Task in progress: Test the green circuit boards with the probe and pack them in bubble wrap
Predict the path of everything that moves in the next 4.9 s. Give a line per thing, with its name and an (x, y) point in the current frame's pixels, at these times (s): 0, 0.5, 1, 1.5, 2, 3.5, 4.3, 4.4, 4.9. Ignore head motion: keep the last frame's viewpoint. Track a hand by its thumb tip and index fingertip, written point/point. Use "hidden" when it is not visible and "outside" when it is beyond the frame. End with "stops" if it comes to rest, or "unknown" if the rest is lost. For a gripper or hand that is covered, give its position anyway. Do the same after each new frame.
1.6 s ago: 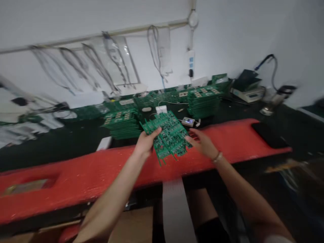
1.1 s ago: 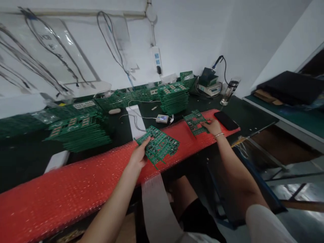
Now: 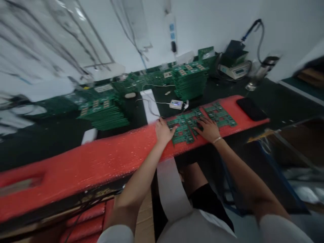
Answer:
green circuit board panel: (181, 130) (174, 133) stops
green circuit board panel: hidden hidden hidden (81, 111) (123, 134) (152, 142) (159, 135) stops
green circuit board panel: hidden hidden hidden (87, 111) (130, 135) (140, 146) (136, 146) stops
thin test probe cable: (150, 108) (150, 108) (150, 108) (150, 108) (150, 108) (150, 108) (149, 110) (149, 111) (159, 94)
left hand: (177, 126)/(166, 117) (111, 118)/(103, 104) (99, 117)/(102, 111) (88, 115)/(92, 108) (118, 129)/(117, 129) (135, 141)/(130, 136) (153, 132)/(153, 127) (153, 131)/(154, 128) (142, 103)/(144, 103)
right hand: (195, 128)/(197, 122) (195, 130)/(196, 123) (195, 130)/(196, 124) (195, 130)/(196, 124) (164, 128)/(166, 122) (156, 151)/(157, 140) (158, 120)/(161, 119) (158, 118)/(158, 116) (174, 87)/(173, 87)

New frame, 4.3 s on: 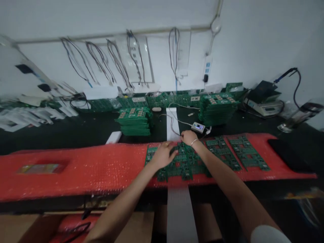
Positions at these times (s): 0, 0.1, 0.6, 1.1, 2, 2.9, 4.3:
thin test probe cable: (173, 126) (172, 126) (187, 114) (231, 110) (277, 138) (275, 137) (252, 131)
left hand: (176, 150)/(176, 145) (176, 149)/(176, 145) (170, 119)/(172, 119) (228, 117)/(225, 121) (244, 161)/(237, 149) (246, 168)/(238, 150) (203, 161)/(205, 159)
right hand: (181, 138)/(183, 137) (180, 136)/(181, 134) (208, 112)/(206, 112) (216, 134)/(217, 140) (270, 135)/(267, 137) (274, 136)/(269, 136) (243, 134)/(242, 135)

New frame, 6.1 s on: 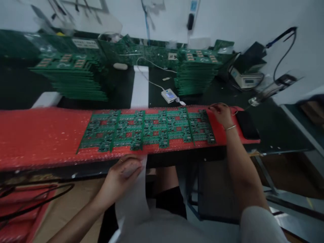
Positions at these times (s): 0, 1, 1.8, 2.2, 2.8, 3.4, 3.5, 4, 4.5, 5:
thin test probe cable: (224, 105) (216, 104) (215, 103) (216, 103) (216, 104) (234, 115) (235, 119) (234, 123) (228, 128) (228, 129)
left hand: (140, 166)/(141, 167) (196, 118)/(197, 119) (201, 114)/(200, 116) (201, 114)/(200, 116) (201, 114)/(201, 115) (204, 122)/(204, 118) (204, 122)/(204, 118) (159, 152)/(162, 145) (142, 174)/(143, 169) (143, 171)/(146, 171)
right hand: (210, 108)/(211, 110) (202, 108)/(200, 110) (202, 108)/(200, 108) (202, 108)/(200, 108) (202, 108)/(200, 108) (214, 123)/(213, 124) (212, 130)/(211, 131) (211, 130)/(209, 130) (210, 133)/(209, 131) (210, 133)/(209, 132)

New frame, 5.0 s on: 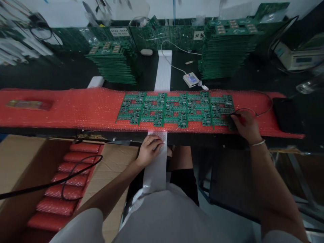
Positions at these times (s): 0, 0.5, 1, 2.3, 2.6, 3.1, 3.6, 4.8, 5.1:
thin test probe cable: (256, 113) (263, 110) (270, 106) (239, 98) (240, 95) (235, 98) (236, 97) (249, 93) (251, 94)
left hand: (162, 143)/(164, 143) (204, 135)/(205, 138) (231, 122)/(230, 124) (163, 138)/(166, 134) (157, 142)/(159, 139) (162, 149)/(165, 144) (164, 143)/(166, 143) (216, 104)/(216, 106) (216, 104)/(219, 103)
right hand: (232, 117)/(232, 117) (239, 112)/(237, 114) (248, 109)/(243, 111) (223, 110)/(220, 109) (223, 110)/(220, 110) (221, 112)/(220, 109) (221, 112)/(220, 110) (233, 103)/(231, 102) (234, 103)/(233, 103)

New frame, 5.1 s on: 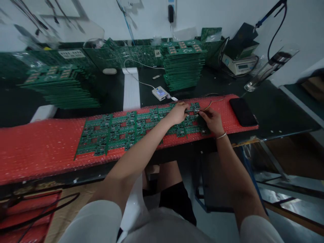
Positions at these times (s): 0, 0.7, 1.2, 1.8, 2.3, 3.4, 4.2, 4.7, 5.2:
thin test probe cable: (211, 102) (198, 101) (196, 102) (199, 107) (199, 109) (200, 109) (200, 109) (199, 110) (205, 110)
left hand: (186, 115)/(189, 113) (172, 146)/(171, 132) (164, 150)/(164, 134) (135, 180)/(135, 166) (120, 180)/(121, 175) (119, 177)/(122, 173) (120, 178)/(122, 178) (121, 180)/(124, 179) (130, 150)/(132, 151)
right hand: (200, 112)/(200, 111) (171, 103)/(172, 104) (170, 105)/(171, 107) (171, 106)/(172, 105) (172, 106)/(173, 106) (172, 106)/(174, 106) (173, 106)/(174, 106) (172, 105)/(174, 105) (177, 102)/(178, 103)

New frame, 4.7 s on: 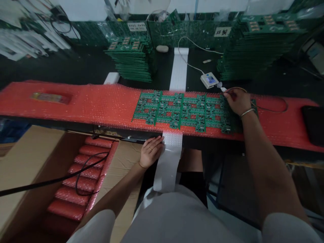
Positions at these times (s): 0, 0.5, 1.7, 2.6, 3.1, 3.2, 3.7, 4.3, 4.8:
thin test probe cable: (258, 106) (266, 108) (274, 114) (269, 118) (266, 119) (268, 121) (268, 122) (270, 120) (275, 121)
left hand: (162, 146)/(164, 147) (185, 124)/(185, 126) (216, 106)/(225, 103) (169, 146)/(169, 142) (168, 148)/(169, 143) (168, 147)/(169, 144) (162, 147)/(166, 146) (185, 136)/(186, 138) (223, 125)/(223, 126)
right hand: (224, 94)/(224, 94) (232, 91)/(231, 93) (228, 112)/(227, 113) (226, 116)/(226, 118) (225, 117)/(225, 117) (225, 117)/(225, 117) (225, 117)/(225, 118) (227, 115)/(227, 116) (235, 111)/(231, 113)

